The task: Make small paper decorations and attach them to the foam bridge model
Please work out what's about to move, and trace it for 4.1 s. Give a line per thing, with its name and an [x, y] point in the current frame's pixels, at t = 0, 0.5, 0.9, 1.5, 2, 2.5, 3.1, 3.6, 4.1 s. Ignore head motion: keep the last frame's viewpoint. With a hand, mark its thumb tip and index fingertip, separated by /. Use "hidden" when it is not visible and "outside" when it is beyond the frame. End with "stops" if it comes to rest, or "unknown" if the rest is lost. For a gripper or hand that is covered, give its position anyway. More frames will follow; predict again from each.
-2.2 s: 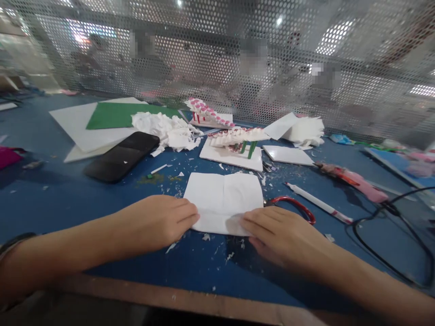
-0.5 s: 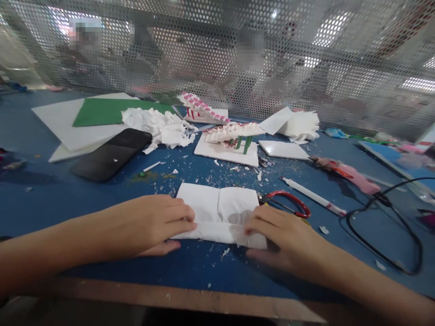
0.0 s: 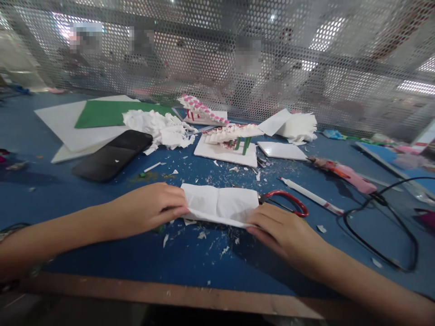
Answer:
white tissue paper sheet: [219, 206] [220, 203] [221, 200] [218, 197] [230, 184] [212, 166] [230, 133] [237, 128] [234, 128]
red and yellow scissors: [277, 201] [277, 201] [277, 201] [277, 201] [277, 201] [277, 201] [291, 190] [285, 179] [264, 167]
left hand: [187, 209]/[179, 220] [189, 212]/[198, 208] [189, 198]/[195, 202] [192, 199]/[198, 192] [211, 185]/[205, 196] [214, 169]/[210, 185] [229, 139]/[235, 154] [235, 136]/[230, 154] [238, 133]/[235, 156]
right hand: [250, 226]/[248, 231] [248, 217]/[243, 218] [249, 215]/[242, 215] [240, 204]/[238, 201] [244, 180]/[238, 185] [278, 193]/[278, 186] [277, 193]/[275, 201] [275, 215]/[244, 172] [246, 194]/[240, 174]

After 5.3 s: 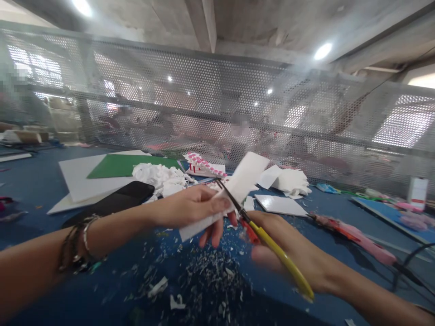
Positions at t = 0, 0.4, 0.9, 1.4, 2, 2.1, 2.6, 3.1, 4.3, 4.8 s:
white tissue paper sheet: [223, 199] [208, 229] [167, 205] [229, 233] [242, 253] [244, 261] [241, 276] [255, 296] [251, 294] [246, 293]
red and yellow scissors: [257, 231] [256, 232] [249, 235] [267, 253] stops
left hand: [234, 203]/[233, 228] [239, 215]/[232, 244] [200, 203]/[211, 204] [245, 260]/[247, 208] [232, 206]/[229, 225] [232, 207]/[230, 227] [225, 245]/[224, 258] outside/[237, 321] outside outside
right hand: [244, 255]/[245, 245] [237, 240]/[247, 249] [250, 236]/[263, 242] [239, 234]/[231, 214] [273, 204]/[269, 186] [273, 256]/[266, 218] outside [299, 319]/[282, 321] outside outside

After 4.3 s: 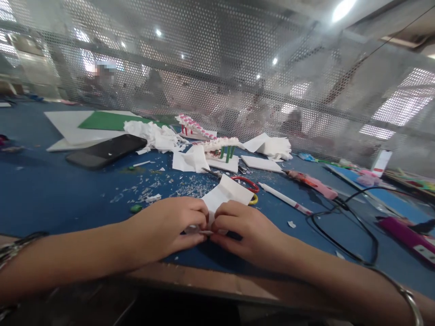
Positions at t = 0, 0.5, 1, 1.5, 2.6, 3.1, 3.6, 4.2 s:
white tissue paper sheet: [223, 197] [220, 198] [218, 198] [214, 193] [209, 206] stops
left hand: [204, 235]/[201, 241] [198, 223]/[191, 230] [189, 231]/[197, 232] [194, 214]/[198, 219] [201, 236]/[189, 242] [194, 229]/[184, 235] [202, 254]/[206, 251] [202, 235]/[187, 240]
right hand: [212, 235]/[213, 236] [210, 227]/[217, 234] [211, 232]/[207, 228] [208, 220]/[211, 220] [213, 239]/[218, 244] [216, 236]/[222, 240] [219, 250]/[214, 256] [216, 238]/[225, 247]

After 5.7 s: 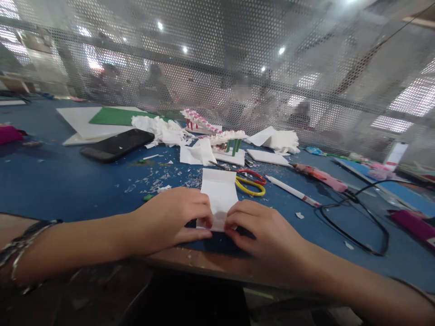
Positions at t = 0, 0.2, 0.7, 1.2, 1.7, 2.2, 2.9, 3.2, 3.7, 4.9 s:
left hand: [210, 232]/[207, 232] [208, 228]/[206, 231] [206, 224]/[202, 228] [207, 222]/[216, 228] [209, 223]/[205, 228] [209, 225]/[200, 229] [209, 225]/[208, 225] [203, 220]/[203, 231] [212, 232]/[212, 232] [209, 223]/[204, 228]

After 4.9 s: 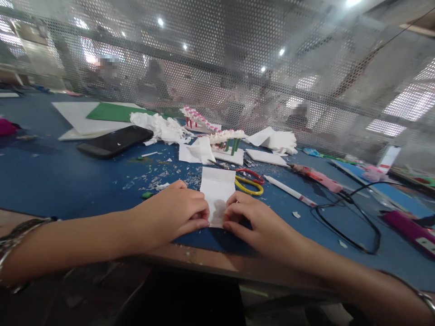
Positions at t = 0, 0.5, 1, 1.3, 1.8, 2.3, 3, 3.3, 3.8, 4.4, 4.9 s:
white tissue paper sheet: [217, 195] [217, 195] [217, 192] [219, 188] [219, 193] [217, 184] [239, 178] [242, 186] stops
left hand: [208, 221]/[202, 226] [197, 222]/[199, 228] [205, 227]/[210, 229] [225, 226]/[214, 223] [213, 226]/[214, 229] [220, 228]/[219, 204] [244, 154]/[241, 159] [241, 164]/[240, 170] [238, 163]/[241, 171] [238, 168]/[238, 173] [240, 169]/[239, 172]
right hand: [225, 224]/[225, 230] [229, 222]/[226, 227] [229, 226]/[227, 231] [233, 228]/[228, 229] [231, 226]/[228, 233] [228, 206]/[227, 210] [247, 162]/[243, 154] [245, 172]/[240, 166] [242, 177]/[239, 167] [243, 174]/[241, 174] [243, 173]/[244, 174]

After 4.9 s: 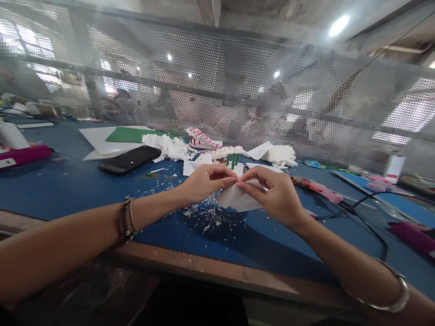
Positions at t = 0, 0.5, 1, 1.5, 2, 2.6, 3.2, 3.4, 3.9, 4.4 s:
right hand: [238, 184]/[240, 186] [238, 183]/[241, 185] [241, 179]/[244, 181] [240, 178]/[239, 177] [240, 180]/[240, 184] [240, 179]/[242, 182] [242, 180]/[242, 183] [242, 180]/[243, 182] [241, 184]/[238, 179] [243, 184]/[237, 182]

